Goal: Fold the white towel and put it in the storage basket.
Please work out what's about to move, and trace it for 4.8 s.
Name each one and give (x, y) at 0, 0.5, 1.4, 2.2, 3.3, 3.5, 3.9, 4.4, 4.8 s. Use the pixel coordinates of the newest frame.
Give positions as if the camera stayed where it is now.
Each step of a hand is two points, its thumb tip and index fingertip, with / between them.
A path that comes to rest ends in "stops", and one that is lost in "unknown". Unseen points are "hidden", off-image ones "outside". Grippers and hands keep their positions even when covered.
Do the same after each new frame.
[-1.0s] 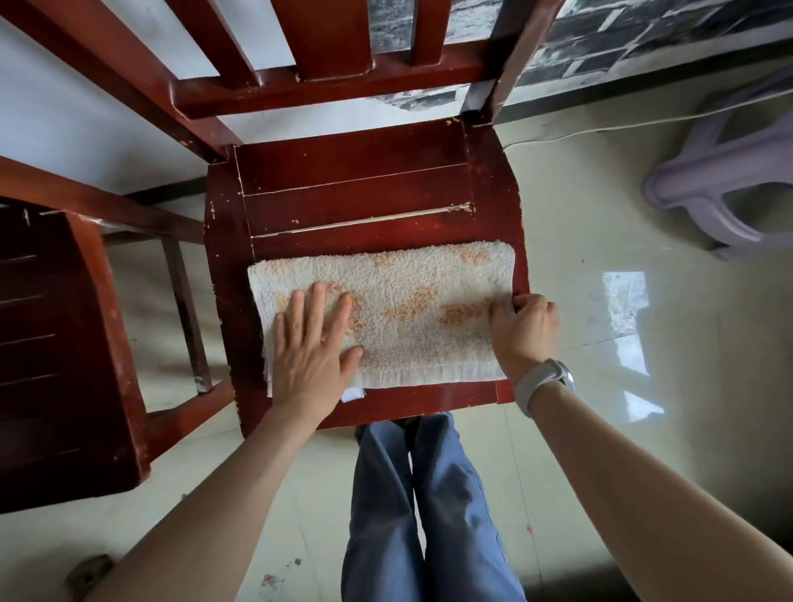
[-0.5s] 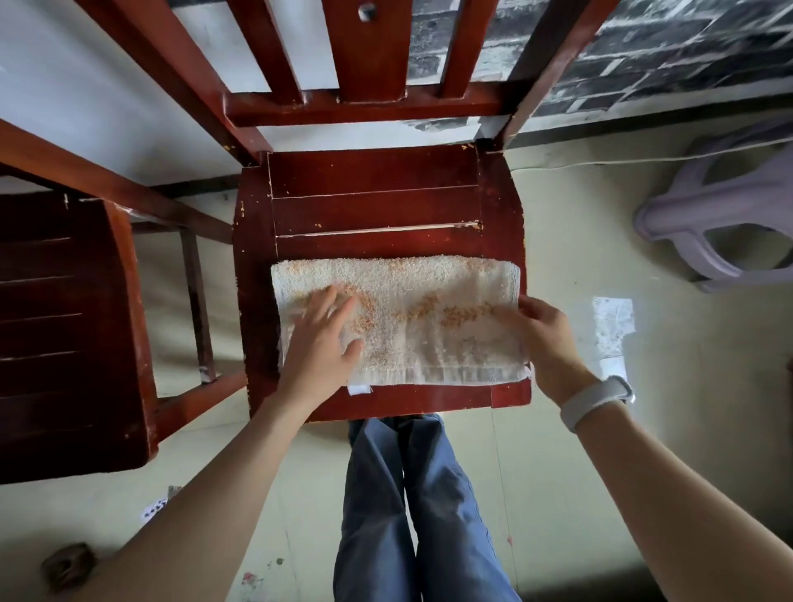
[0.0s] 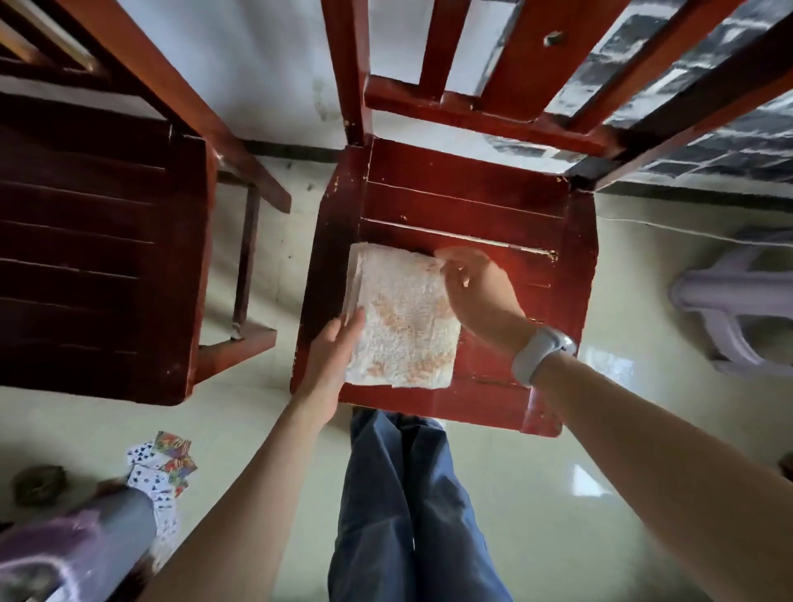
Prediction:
white towel with orange leaf pattern: (403, 317) (394, 314) (392, 308) (435, 317) outside outside outside outside outside
left hand: (365, 305)/(372, 313) (336, 314)/(344, 316) (379, 330)/(375, 244) (401, 277)/(377, 258) outside outside outside outside outside
right hand: (450, 257)/(437, 243) (407, 248)/(412, 238) (406, 329)/(413, 286) (476, 326)/(481, 340) outside outside outside outside outside

